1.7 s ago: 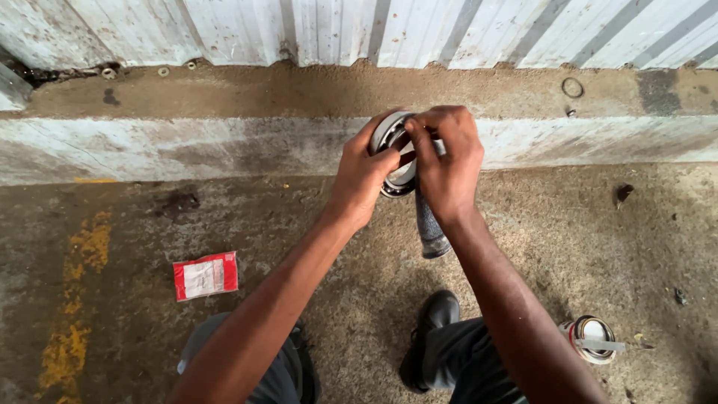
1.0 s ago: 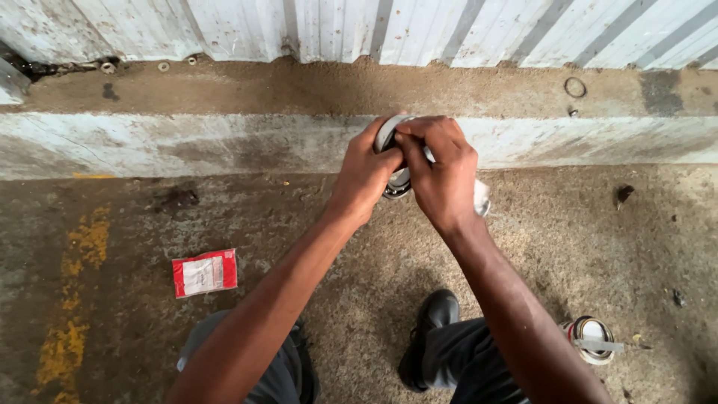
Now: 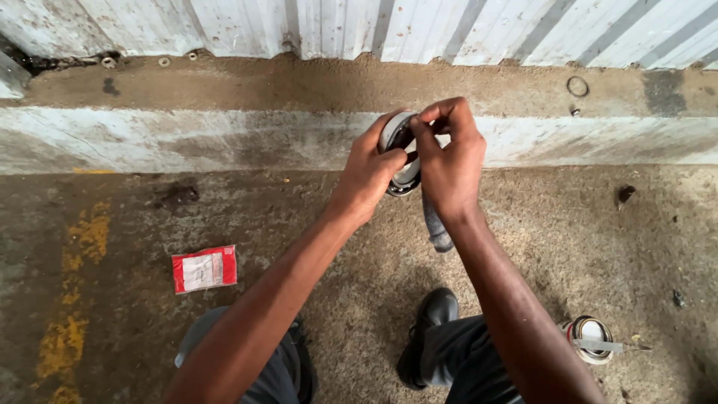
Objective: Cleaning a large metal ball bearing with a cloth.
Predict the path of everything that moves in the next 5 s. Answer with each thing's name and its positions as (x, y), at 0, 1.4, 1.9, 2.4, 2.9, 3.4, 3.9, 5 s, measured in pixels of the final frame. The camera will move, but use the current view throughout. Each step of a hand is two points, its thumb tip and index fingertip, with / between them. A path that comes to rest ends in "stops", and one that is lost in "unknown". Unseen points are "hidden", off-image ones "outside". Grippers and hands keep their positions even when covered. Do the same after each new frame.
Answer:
large metal ball bearing: (402, 154) (400, 152) (397, 161) (391, 163) (386, 164) (387, 171) (396, 149) (393, 140)
blue-grey cloth: (436, 224) (431, 220) (435, 233) (405, 222) (414, 230) (410, 234) (451, 167) (449, 189)
left hand: (403, 157)/(409, 114) (400, 151)/(407, 108) (374, 121)/(392, 143) (376, 124)/(397, 140) (373, 125)/(391, 144) (374, 127)/(382, 149) (346, 86)/(370, 131) (362, 92)/(385, 113)
right hand: (416, 123)/(423, 118) (415, 123)/(418, 118) (396, 137)/(395, 137) (401, 135)/(405, 134) (396, 144)/(395, 145) (400, 141)/(399, 142) (468, 111)/(475, 92) (462, 115)/(463, 96)

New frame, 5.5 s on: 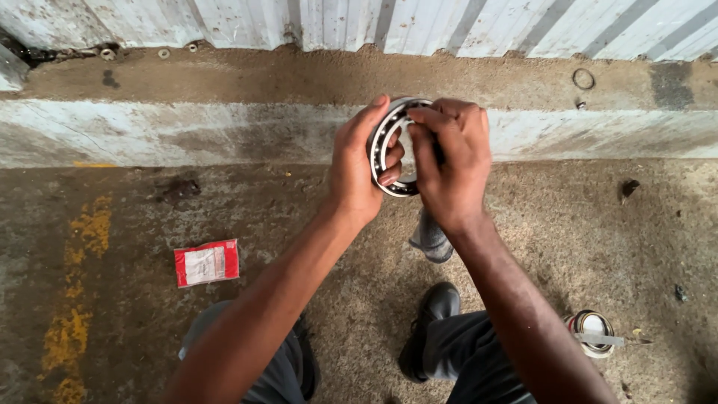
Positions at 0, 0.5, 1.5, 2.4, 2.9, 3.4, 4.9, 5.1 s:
large metal ball bearing: (403, 147) (397, 157) (389, 151) (387, 156) (384, 159) (383, 171) (409, 154) (406, 143)
blue-grey cloth: (432, 233) (422, 233) (403, 235) (386, 233) (394, 238) (390, 234) (450, 168) (459, 153)
left hand: (377, 104)/(392, 121) (369, 101)/(392, 135) (355, 104)/(392, 128) (368, 97)/(396, 130) (364, 105)/(376, 115) (374, 112)/(381, 157) (385, 108)/(399, 144) (372, 101)/(388, 136)
right hand: (422, 121)/(419, 115) (395, 142)/(396, 136) (385, 157)/(383, 150) (388, 153)/(390, 153) (390, 144)/(391, 148) (393, 146)/(395, 149) (479, 101)/(478, 102) (480, 104)/(478, 97)

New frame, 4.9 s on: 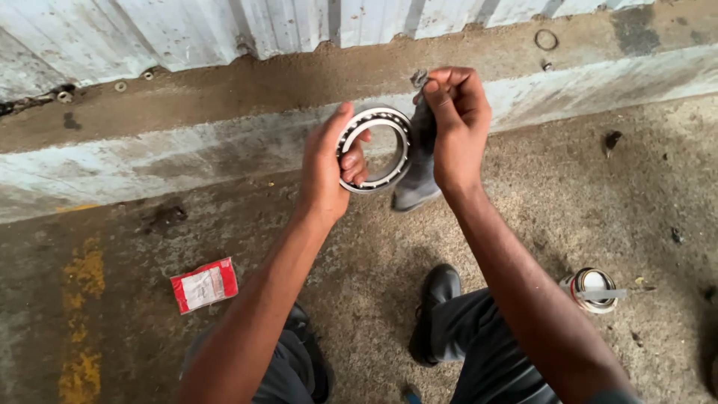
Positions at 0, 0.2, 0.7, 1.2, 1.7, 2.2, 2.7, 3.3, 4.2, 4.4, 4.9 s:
large metal ball bearing: (374, 149) (368, 139) (369, 136) (374, 149) (403, 200) (435, 206) (486, 215) (389, 212) (358, 197) (342, 191) (320, 190)
blue-grey cloth: (418, 157) (422, 141) (404, 208) (400, 189) (450, 281) (532, 279) (509, 321) (417, 252) (396, 245) (382, 245) (351, 233)
left hand: (342, 108)/(362, 141) (326, 103)/(350, 135) (333, 111)/(355, 136) (347, 119)/(367, 151) (417, 140)/(413, 159) unknown
right hand: (435, 87)/(434, 88) (434, 90)/(431, 83) (387, 112)/(389, 100) (403, 120)/(396, 115) (432, 177)/(428, 155) (554, 208)/(551, 184) (541, 206)/(566, 165) (411, 172)/(429, 178) (366, 179)/(364, 163) (350, 171)/(346, 158) (329, 166)/(327, 161)

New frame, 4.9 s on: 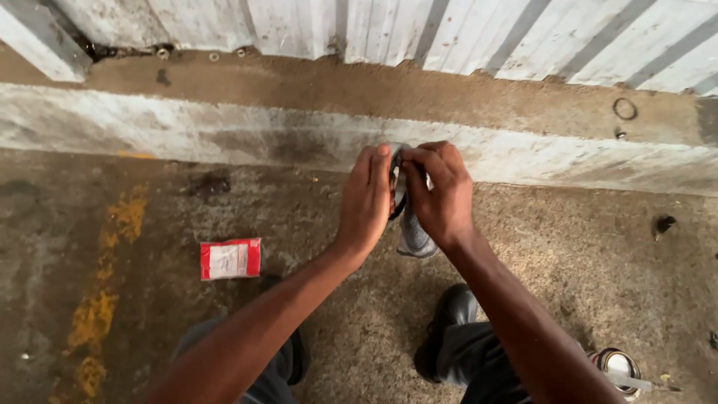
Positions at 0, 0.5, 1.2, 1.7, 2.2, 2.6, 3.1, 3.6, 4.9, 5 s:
large metal ball bearing: (397, 183) (393, 185) (390, 179) (391, 180) (393, 186) (369, 161) (381, 158) (402, 155) (425, 163) (419, 161)
blue-grey cloth: (414, 233) (415, 243) (401, 258) (404, 246) (407, 245) (425, 221) (456, 194) (400, 204) (419, 203) (415, 203)
left hand: (382, 151)/(397, 169) (377, 158)/(390, 173) (361, 153)/(374, 178) (361, 156)/(384, 173) (371, 152)/(379, 183) (325, 126)/(345, 155) (360, 128)/(373, 142) (399, 145)/(399, 148) (388, 146)/(383, 123) (382, 137)/(384, 121)
right hand: (408, 162)/(409, 156) (402, 164)/(404, 161) (389, 174)/(394, 172) (396, 170)/(397, 167) (407, 162)/(406, 165) (370, 220)/(371, 222) (433, 169)/(423, 169) (394, 192)/(393, 183) (493, 141)/(436, 177) (484, 128)/(428, 168)

